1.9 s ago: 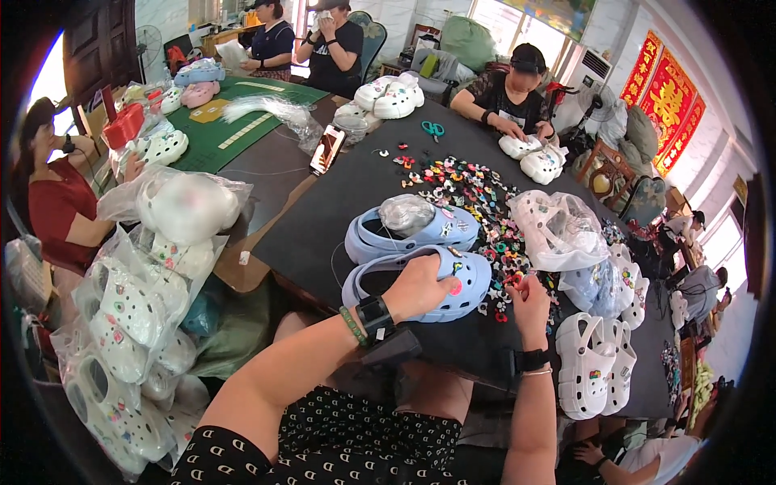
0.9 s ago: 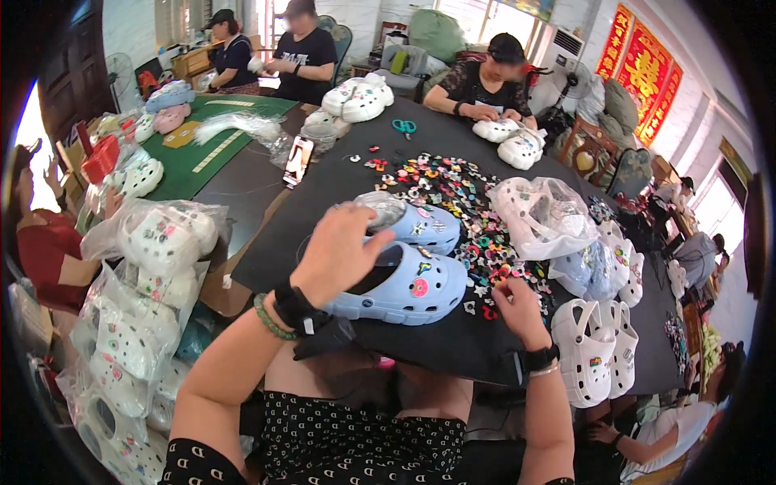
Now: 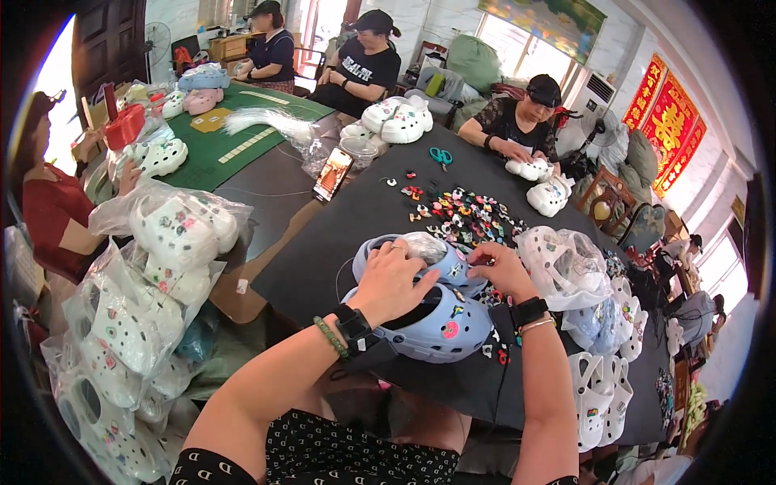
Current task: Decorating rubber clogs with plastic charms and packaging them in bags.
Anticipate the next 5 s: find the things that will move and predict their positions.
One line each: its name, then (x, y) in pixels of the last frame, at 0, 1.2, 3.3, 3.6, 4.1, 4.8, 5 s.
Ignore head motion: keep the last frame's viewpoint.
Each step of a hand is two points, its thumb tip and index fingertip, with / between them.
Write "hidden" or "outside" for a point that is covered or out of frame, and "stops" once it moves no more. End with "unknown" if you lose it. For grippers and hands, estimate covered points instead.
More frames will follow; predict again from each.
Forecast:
light blue clog with pink charm: (430, 327) (430, 327) (422, 323) (385, 303) (266, 144) (259, 155) (259, 155)
light blue clog stuffed with plastic: (430, 263) (441, 266) (431, 259) (386, 231) (231, 126) (232, 145) (232, 145)
left hand: (435, 276)/(421, 271) (432, 278)/(418, 275) (392, 297)/(397, 276) (350, 273)/(350, 257) (252, 138)/(241, 123) (330, 271)/(327, 251) (331, 270)/(329, 252)
right hand: (469, 275)/(472, 262) (463, 260)/(459, 243) (498, 368)/(501, 361) (500, 373)/(501, 366) (504, 371)/(504, 366) (494, 371)/(503, 355) (563, 373)/(572, 362)

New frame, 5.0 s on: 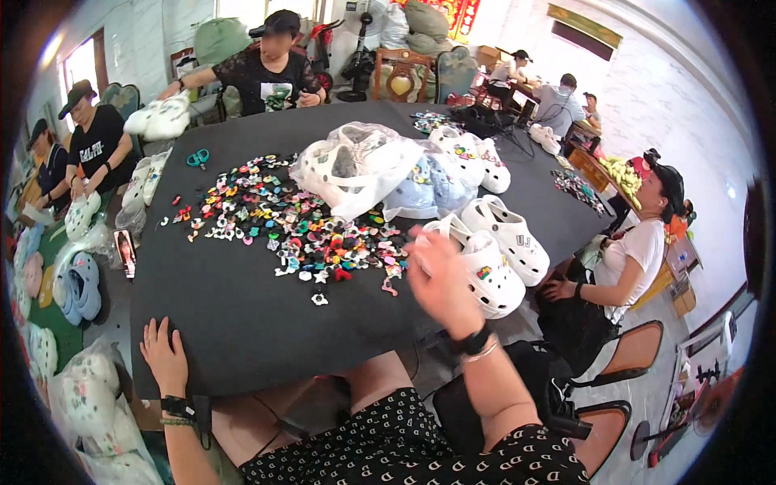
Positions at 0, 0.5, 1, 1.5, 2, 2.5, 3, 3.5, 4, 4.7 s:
white clog with rainbow charm: (485, 269) (471, 269) (474, 260) (256, 369) (248, 369) (243, 351) (91, 320) (59, 282) (75, 309) (75, 309)
white clog with letter charms: (509, 239) (495, 229) (485, 229) (202, 297) (187, 316) (190, 309) (71, 395) (64, 351) stops
left hand: (173, 334)/(163, 321) (180, 329)/(168, 316) (186, 329)/(174, 317) (165, 337)/(149, 323) (246, 366)/(212, 346) (225, 359)/(212, 361) (75, 342)/(76, 348) (82, 282)/(78, 285) (115, 239)/(132, 242) (86, 259)/(98, 263)
right hand: (414, 263)/(413, 249) (482, 237)/(493, 221) (507, 233)/(504, 226) (275, 303)/(277, 304) (252, 329)/(228, 313) (340, 304)/(331, 297) (342, 318)/(333, 311) stops

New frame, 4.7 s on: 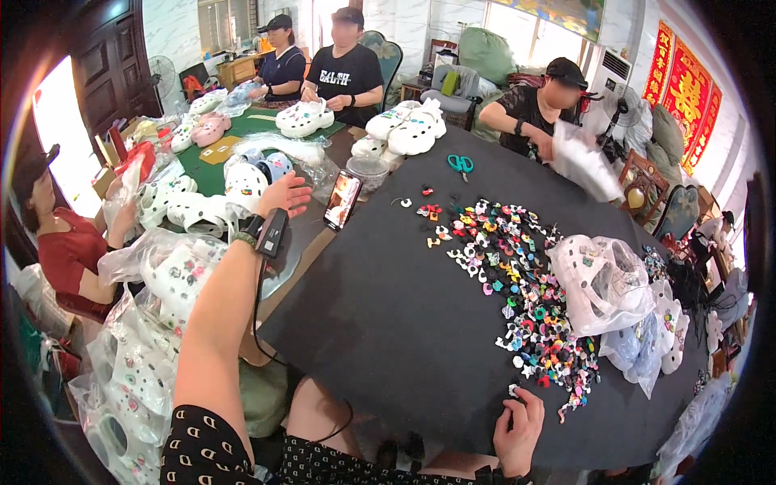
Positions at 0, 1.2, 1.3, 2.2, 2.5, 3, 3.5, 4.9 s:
white clog with pink charms: hidden (181, 279) (181, 279) (194, 283) (205, 293) (439, 364) (431, 352) (434, 361)
white clog with cup charm: hidden hidden hidden hidden (268, 255) (484, 300) (478, 290) (471, 300)
clear plastic bag: hidden (175, 270) (175, 270) (194, 273) (237, 267) (446, 340) (434, 330) (431, 339)
pink bear charm: hidden hidden hidden hidden (221, 275) (469, 351) stops
left hand: (293, 171)/(302, 182) (318, 150)/(329, 160) (309, 168)/(311, 171) (167, 218)/(160, 235) (152, 153)/(160, 175) (330, 315)/(332, 298) (339, 343)/(334, 326) (390, 324)/(406, 299)
right hand: (509, 414)/(510, 406) (510, 411)/(511, 403) (508, 412)/(510, 404) (506, 408)/(508, 401) (507, 407)/(507, 400) (505, 407)/(508, 399) (509, 407)/(511, 401) (484, 408)/(496, 394)

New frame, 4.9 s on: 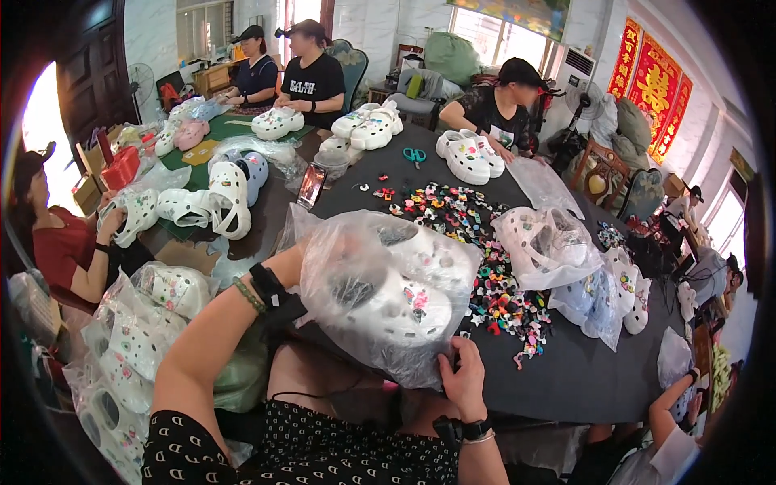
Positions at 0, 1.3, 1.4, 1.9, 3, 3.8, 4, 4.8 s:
white clog with pink charms: (390, 308) (335, 372) (332, 373) (359, 340) (371, 305) stops
white clog with cup charm: (418, 255) (370, 308) (369, 308) (387, 275) (373, 249) stops
clear plastic bag: (388, 291) (415, 342) (418, 344) (529, 377) (477, 416) (432, 377) (440, 391) (435, 394)
pink bear charm: (420, 298) (346, 374) (342, 376) (381, 337) (407, 287) stops
left hand: (351, 272)/(362, 251) (309, 326)/(331, 323) (309, 328)/(331, 326) (339, 298)/(353, 295) (415, 421)/(440, 407) (418, 393)/(428, 367) (430, 423)/(445, 394) (403, 390)/(425, 383)
right hand: (443, 357)/(453, 342) (538, 358)/(538, 363) (555, 359)/(555, 365) (649, 417)/(665, 407) (556, 421)/(566, 429) (407, 417)/(424, 377) (428, 408)/(454, 366) (455, 397)/(468, 382)

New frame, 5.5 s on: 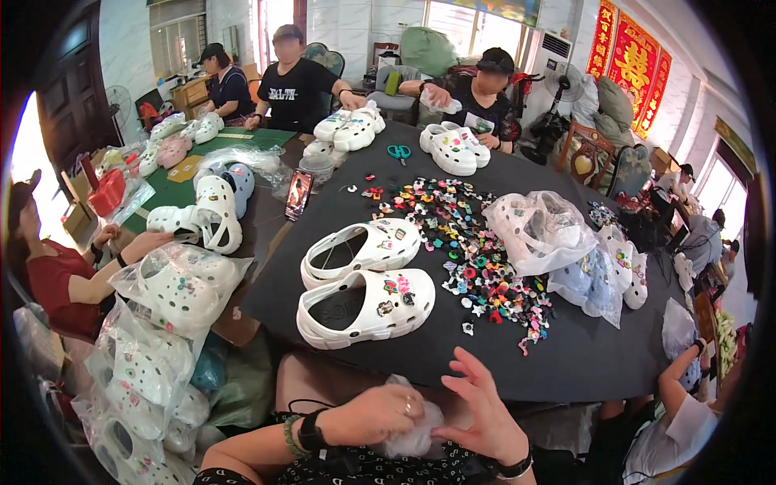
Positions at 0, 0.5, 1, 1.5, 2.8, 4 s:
clear plastic bag: (410, 421) (434, 428) (422, 384) (387, 349) (341, 251) (353, 239)
left hand: (402, 436)/(404, 428) (417, 446)/(451, 438) (430, 428)/(432, 405) (368, 357)/(381, 332) (348, 241)/(346, 242) (389, 285)/(387, 283)
right hand: (435, 429)/(443, 380) (462, 420)/(449, 401) (432, 398)/(441, 400) (429, 409)/(444, 361) (474, 361)/(474, 350) (478, 355)/(479, 341)

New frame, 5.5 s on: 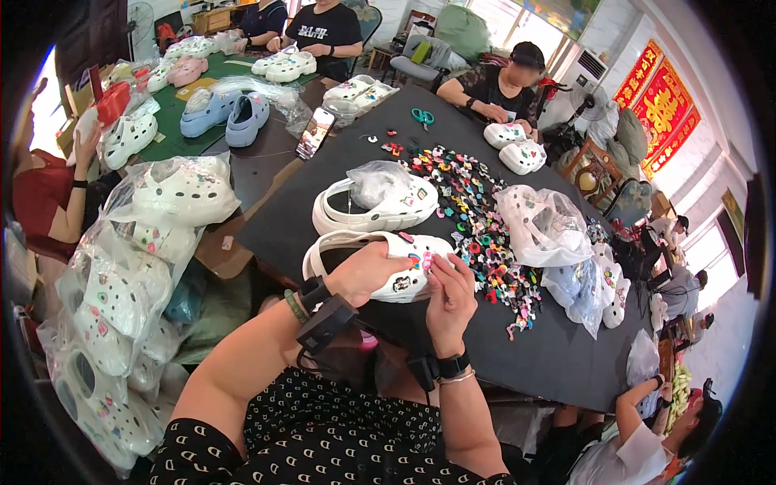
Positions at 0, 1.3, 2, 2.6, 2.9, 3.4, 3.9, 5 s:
white clog with pink charms: (386, 267) (388, 266) (387, 266) (389, 269) (345, 229) (367, 229) stops
white clog with cup charm: (381, 204) (381, 204) (381, 204) (381, 204) (381, 204) (384, 192) (401, 209) (413, 218)
clear plastic bag: (381, 188) (381, 188) (381, 188) (381, 188) (381, 188) (370, 162) (371, 177) (387, 177)
pink bear charm: (428, 261) (428, 259) (430, 256) (469, 249) hidden hidden hidden hidden
dark round charm: hidden hidden hidden hidden hidden hidden (431, 209) (467, 214)
left hand: (414, 262)/(424, 256) (411, 266)/(420, 258) (411, 265)/(420, 255) (410, 251)/(390, 251) (360, 209)/(338, 199) (389, 191)/(363, 188) (378, 222)/(364, 215) (391, 225)/(380, 215)
right hand: (432, 277)/(431, 266) (427, 268)/(430, 253) (432, 254)/(428, 248) (472, 252)/(470, 248) (468, 276)/(470, 262) (431, 263)/(436, 248) (420, 229)/(438, 198) (473, 205)/(472, 209)

